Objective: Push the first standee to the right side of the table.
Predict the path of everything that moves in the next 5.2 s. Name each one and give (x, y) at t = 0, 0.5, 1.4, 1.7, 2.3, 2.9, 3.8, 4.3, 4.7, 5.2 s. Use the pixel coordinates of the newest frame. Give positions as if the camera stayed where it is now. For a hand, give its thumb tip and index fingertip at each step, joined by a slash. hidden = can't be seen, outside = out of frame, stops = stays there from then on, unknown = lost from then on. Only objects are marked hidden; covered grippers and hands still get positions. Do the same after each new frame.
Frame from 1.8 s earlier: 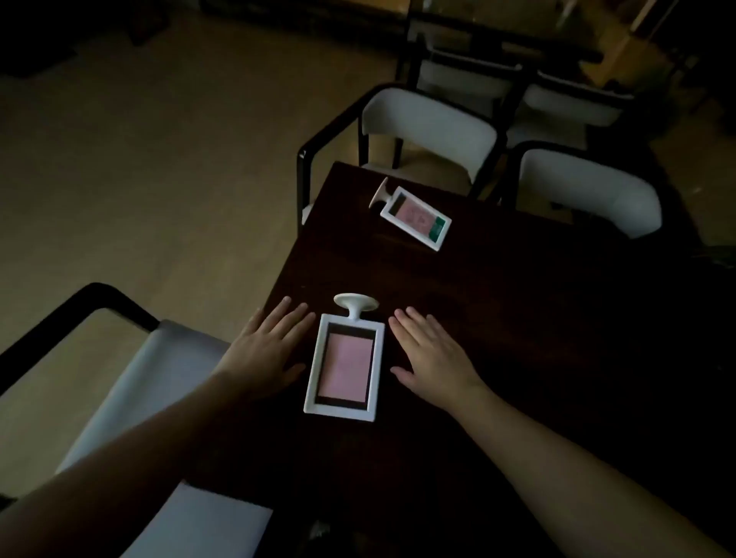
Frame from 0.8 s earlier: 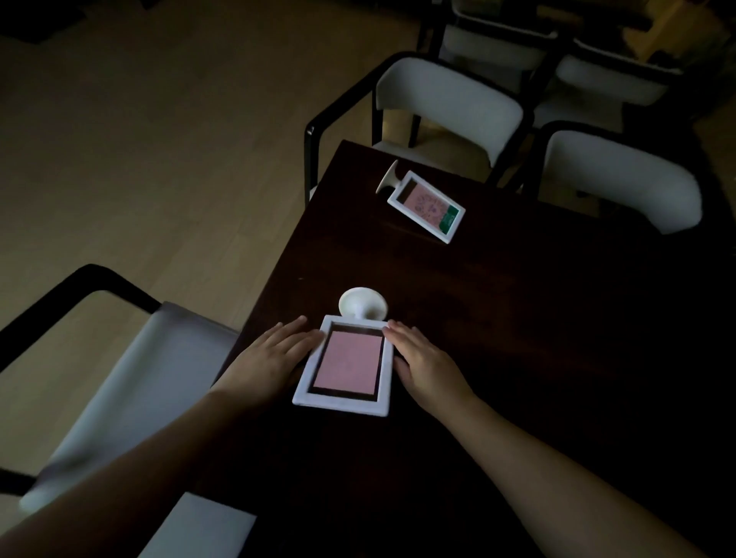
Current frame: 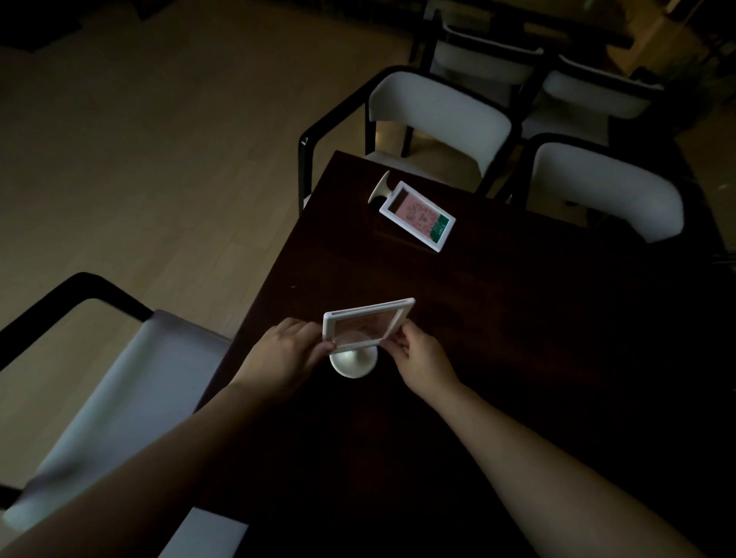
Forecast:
white standee with pink card: (362, 330) (363, 331) (421, 353) (488, 394) (642, 484) (729, 457) outside outside outside outside
left hand: (330, 343)/(326, 339) (337, 406)/(325, 359) (394, 417)/(396, 376) (454, 459)/(456, 415) (600, 547)/(593, 490) (674, 512)/(662, 463) outside outside outside outside
right hand: (382, 341)/(385, 330) (369, 384)/(374, 351) (403, 417)/(414, 383) (463, 459)/(474, 422) (603, 542)/(607, 498) (672, 510)/(676, 474) outside outside outside outside

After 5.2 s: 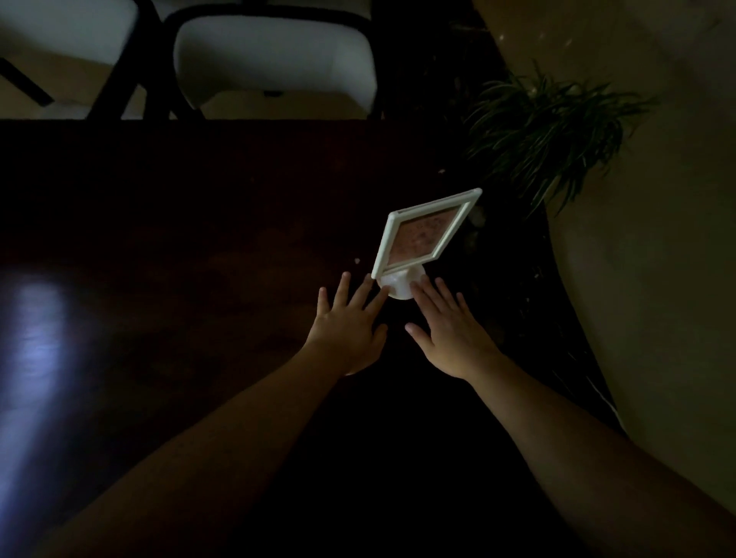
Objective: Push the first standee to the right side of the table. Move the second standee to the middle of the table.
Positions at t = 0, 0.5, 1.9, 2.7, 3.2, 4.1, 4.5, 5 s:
white standee with pink card: (420, 240) (437, 242) stops
left hand: (387, 324)/(386, 281) (219, 401)/(194, 332) outside outside outside outside outside outside
right hand: (408, 323)/(416, 282) (274, 380)/(295, 316) outside outside outside outside outside outside

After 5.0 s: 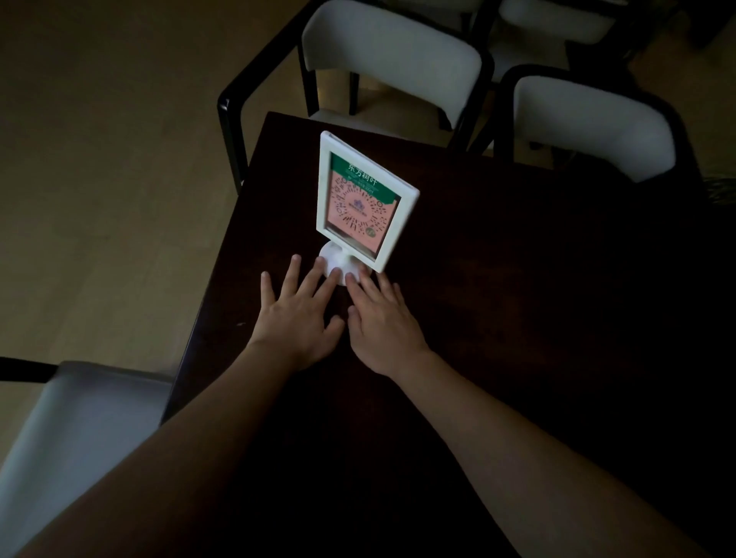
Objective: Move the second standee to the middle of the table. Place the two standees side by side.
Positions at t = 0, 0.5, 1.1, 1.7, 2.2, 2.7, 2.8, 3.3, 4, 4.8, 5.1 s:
white standee with pink and green card: (360, 209) (411, 254) (580, 350) (731, 416) outside outside outside outside outside outside outside
left hand: (340, 313)/(335, 264) (379, 354)/(381, 302) (547, 447)/(549, 390) (699, 507)/(687, 446) (726, 474)/(716, 418) outside outside outside outside outside outside
right hand: (351, 308)/(350, 272) (396, 359)/(394, 312) (557, 448)/(555, 395) (698, 505)/(698, 451) (725, 473)/(721, 425) outside outside outside outside outside outside

